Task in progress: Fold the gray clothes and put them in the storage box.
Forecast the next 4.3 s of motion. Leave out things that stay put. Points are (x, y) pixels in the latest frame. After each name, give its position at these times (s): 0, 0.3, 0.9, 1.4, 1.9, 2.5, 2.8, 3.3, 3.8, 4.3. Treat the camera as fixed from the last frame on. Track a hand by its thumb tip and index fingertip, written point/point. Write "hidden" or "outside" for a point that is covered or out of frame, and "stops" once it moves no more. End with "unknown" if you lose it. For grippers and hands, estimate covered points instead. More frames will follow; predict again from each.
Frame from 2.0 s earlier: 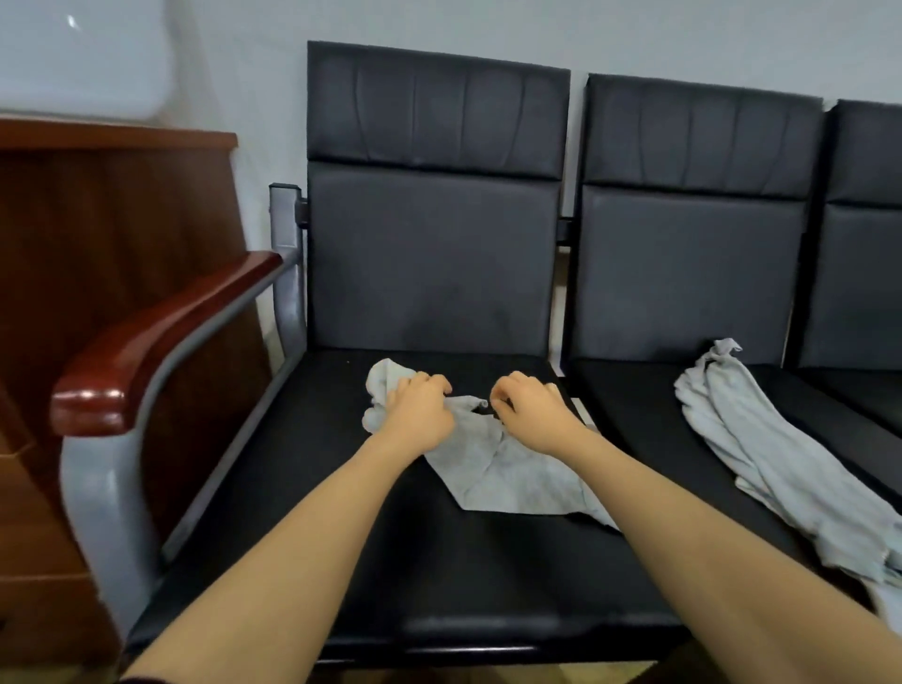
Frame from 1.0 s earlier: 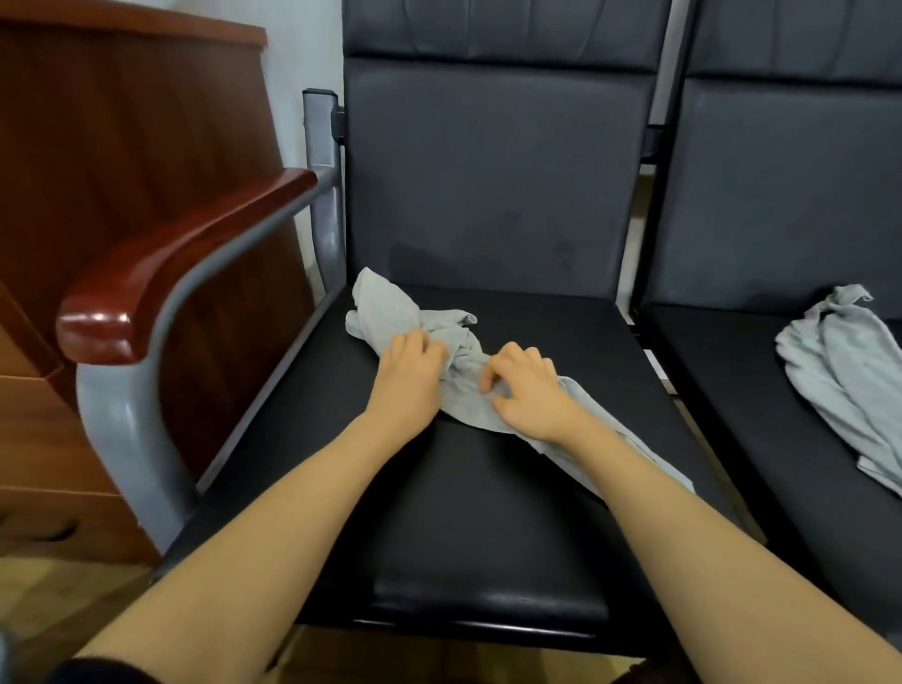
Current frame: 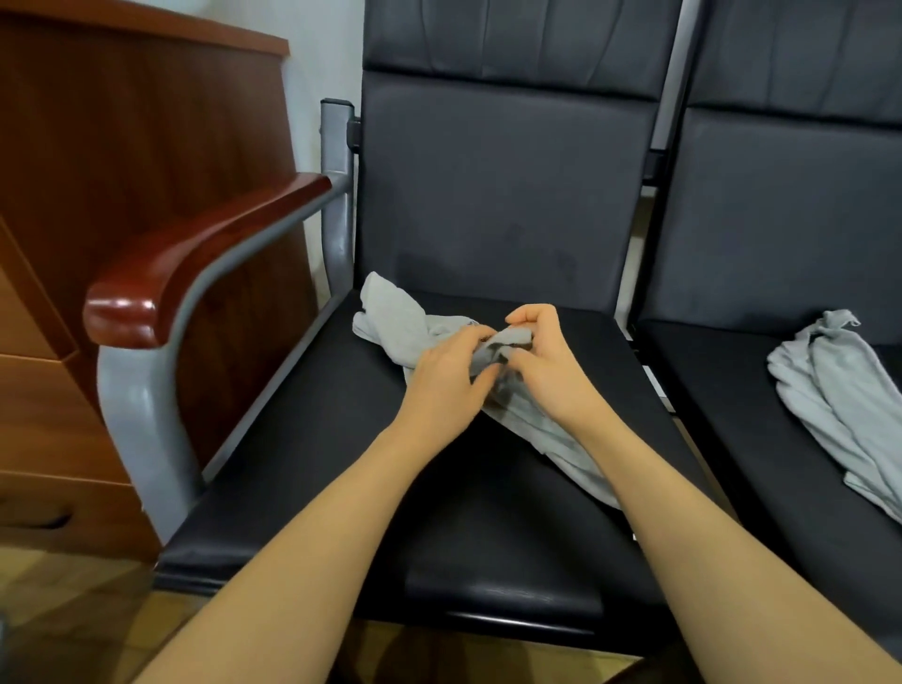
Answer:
gray tank top: (496, 384) (484, 379) (449, 424) (480, 416) (466, 416) (493, 426) (474, 420) (466, 423) (462, 421) (493, 353)
left hand: (499, 358)/(500, 336) (438, 339)/(456, 330) (362, 346)/(384, 332) (446, 419)/(451, 428) (408, 392)/(419, 398) (467, 403)/(497, 407) (448, 394)/(454, 402) (411, 377)/(428, 371) (409, 355)/(419, 348) (379, 185)/(391, 187)
right hand: (509, 351)/(506, 321) (490, 372)/(503, 386) (399, 378)/(420, 403) (510, 393)/(489, 377) (514, 387)/(510, 392) (541, 347)/(536, 347) (551, 379)/(553, 384) (536, 363)/(513, 358) (550, 346)/(533, 342) (624, 206)/(600, 200)

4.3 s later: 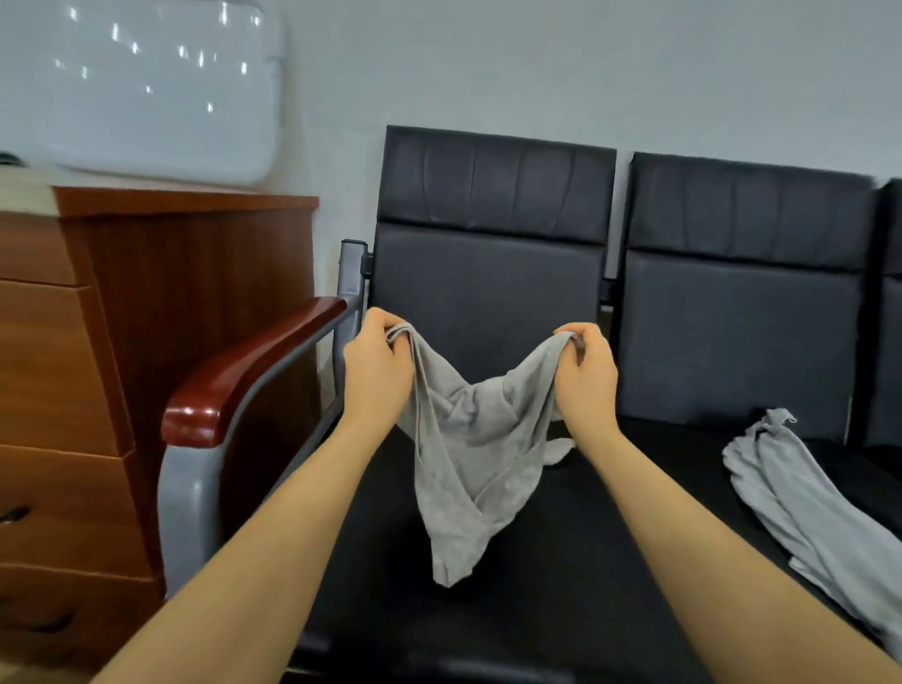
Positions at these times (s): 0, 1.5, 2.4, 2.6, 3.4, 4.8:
gray tank top: (479, 448) (567, 382) (508, 374) (509, 371) (525, 362) (476, 475)
left hand: (396, 325)/(404, 326) (374, 169)/(396, 132) (347, 175)/(356, 161) (344, 158)/(352, 149) (330, 20)/(314, 38) (390, 341)/(398, 331)
right hand: (571, 338)/(554, 334) (753, 161)/(727, 152) (739, 209)/(706, 200) (739, 175)/(710, 193) (831, 12)/(809, 59) (587, 355)/(572, 350)

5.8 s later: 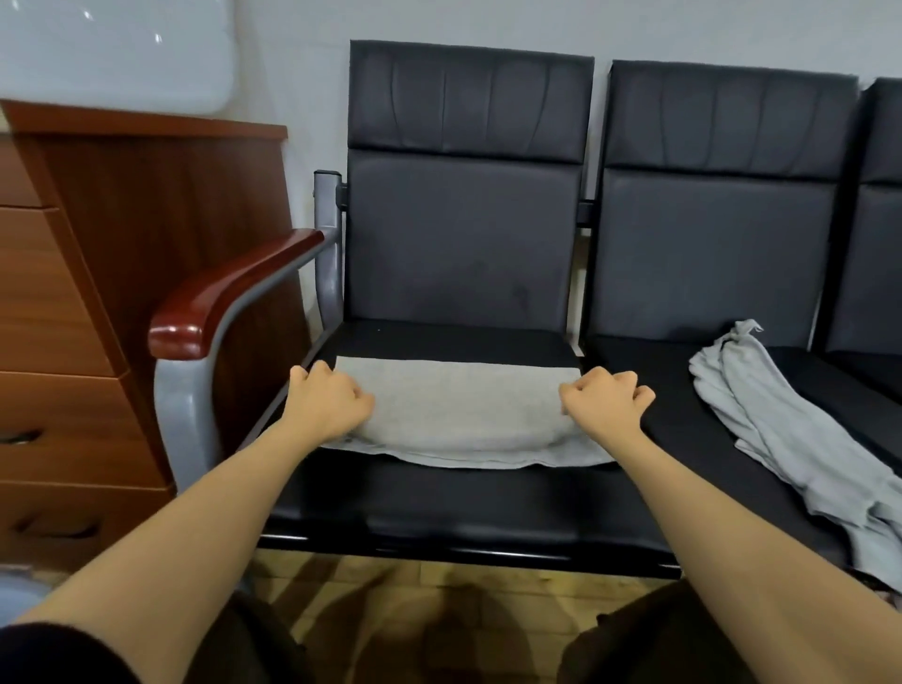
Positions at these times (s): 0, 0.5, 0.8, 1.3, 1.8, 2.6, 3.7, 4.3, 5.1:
gray tank top: (462, 412) (446, 404) (439, 403) (439, 400) (461, 397) (526, 412) (489, 408) (440, 409) outside
left hand: (359, 387)/(346, 411) (388, 415)/(376, 391) (344, 394)/(328, 384) (335, 381)/(339, 353) (394, 350)/(406, 316) (546, 383)/(556, 383) (432, 387)/(435, 366) (374, 391)/(377, 358) outside
right hand: (575, 392)/(575, 411) (480, 398)/(485, 398) (473, 390)/(484, 389) (447, 404)/(458, 377) (488, 395)/(499, 379) (591, 382)/(577, 389) (520, 391)/(540, 398) (483, 383)/(481, 366) outside

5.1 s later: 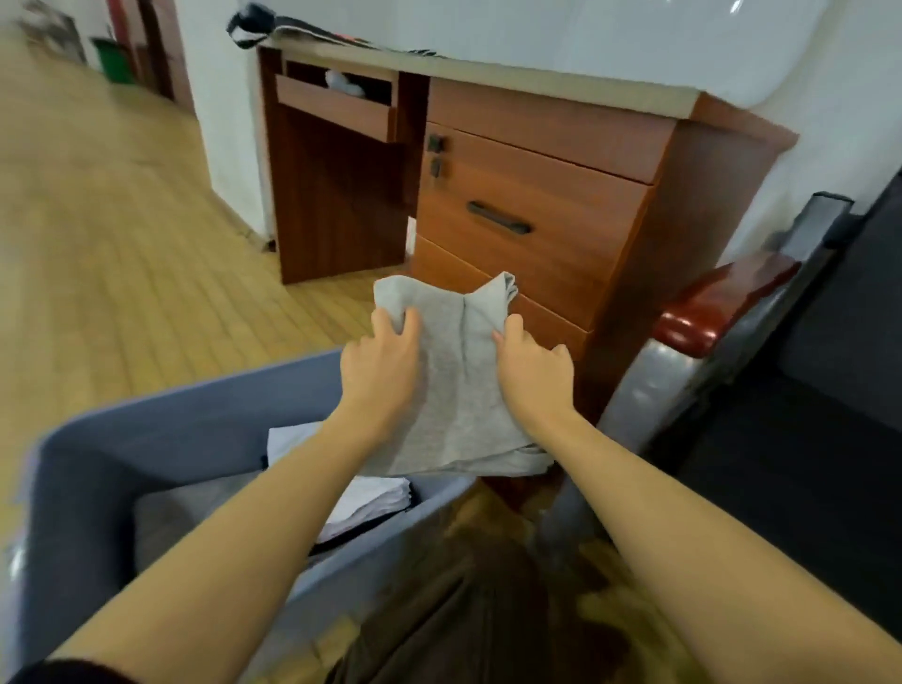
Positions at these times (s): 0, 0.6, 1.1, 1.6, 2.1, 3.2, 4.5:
gray tank top: (458, 381) (205, 496) (206, 527) (200, 526) (176, 519) hidden hidden
left hand: (390, 375)/(398, 337) (159, 513)/(158, 476) (200, 539)/(193, 500) (197, 532)/(194, 499) (293, 409)/(296, 408) outside outside
right hand: (499, 338)/(513, 347) (251, 450)/(264, 454) (253, 533)/(238, 509) (237, 538)/(242, 512) (350, 408)/(349, 409) outside outside

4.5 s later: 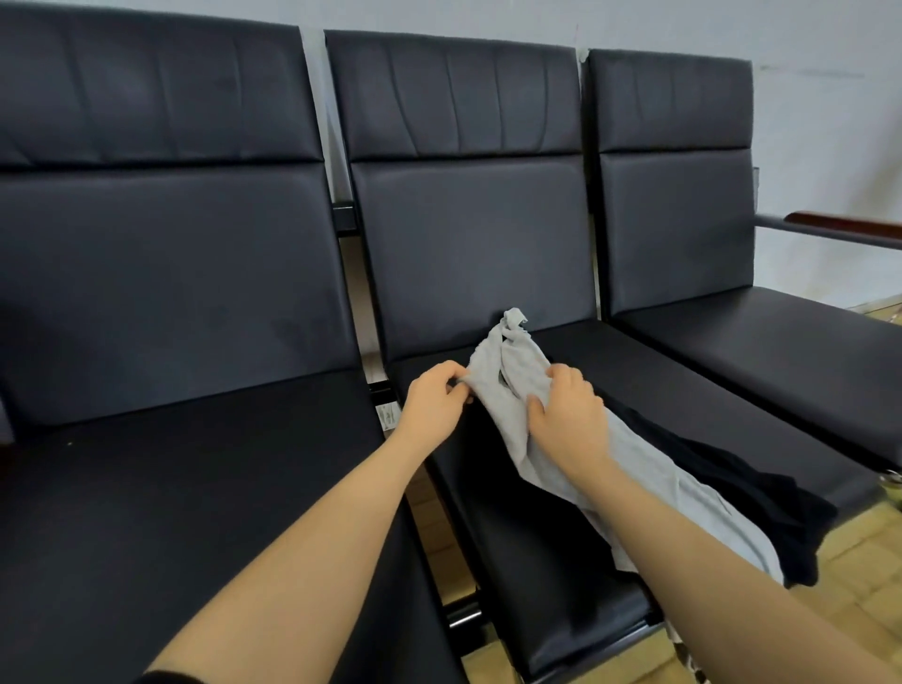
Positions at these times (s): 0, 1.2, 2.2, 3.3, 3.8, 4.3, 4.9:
gray racerback tank top: (592, 458) (453, 447) (128, 588) outside outside outside outside
left hand: (465, 380)/(475, 385) (388, 310)/(414, 299) (173, 597)/(174, 536) outside/(2, 478) outside outside outside
right hand: (531, 392)/(544, 383) (449, 356)/(470, 368) (215, 518)/(200, 520) (141, 501)/(152, 509) (108, 519)/(144, 544) (101, 472)/(133, 445) (148, 375)/(83, 359)

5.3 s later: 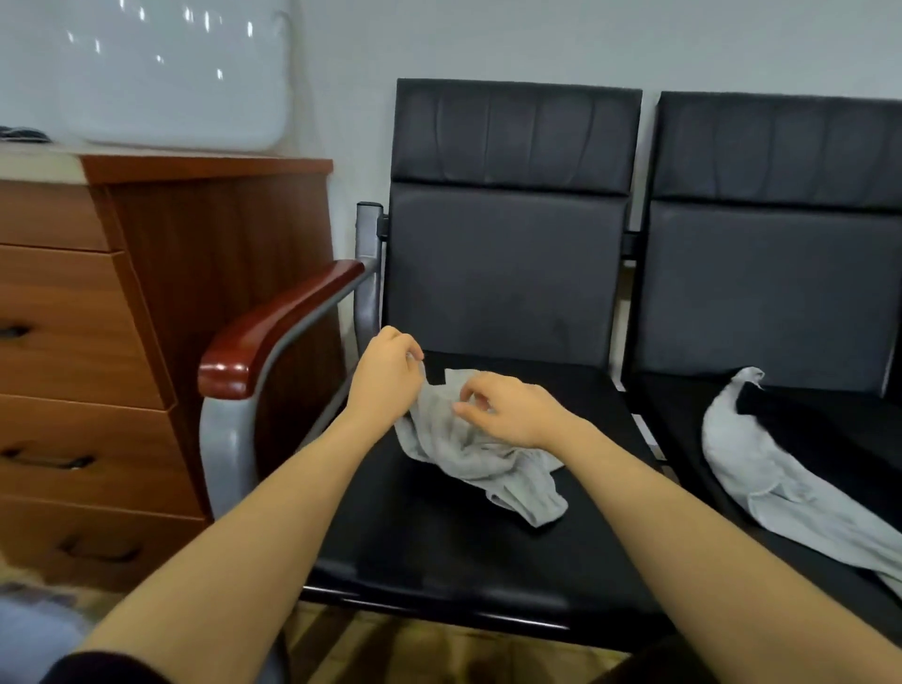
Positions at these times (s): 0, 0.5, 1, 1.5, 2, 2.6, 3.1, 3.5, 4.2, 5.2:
gray racerback tank top: (476, 448) (490, 453) (490, 449) (487, 449) (486, 447) (473, 427) (477, 345) (519, 342) (493, 339) (488, 339)
left hand: (399, 352)/(418, 360) (493, 445)/(471, 418) (467, 413)/(460, 419) (452, 430)/(450, 431) (447, 417)/(444, 419) (384, 363)/(427, 328) (364, 221)/(391, 221) (328, 109)/(344, 95) (320, 150)/(331, 138) (340, 135)/(342, 146)
right hand: (454, 402)/(464, 402) (508, 445)/(510, 406) (516, 430)/(520, 422) (538, 401)/(534, 405) (535, 415)/(516, 408) (558, 345)/(541, 348) (616, 238)/(590, 210) (654, 114)/(632, 97) (671, 137)/(656, 138) (714, 123)/(693, 129)

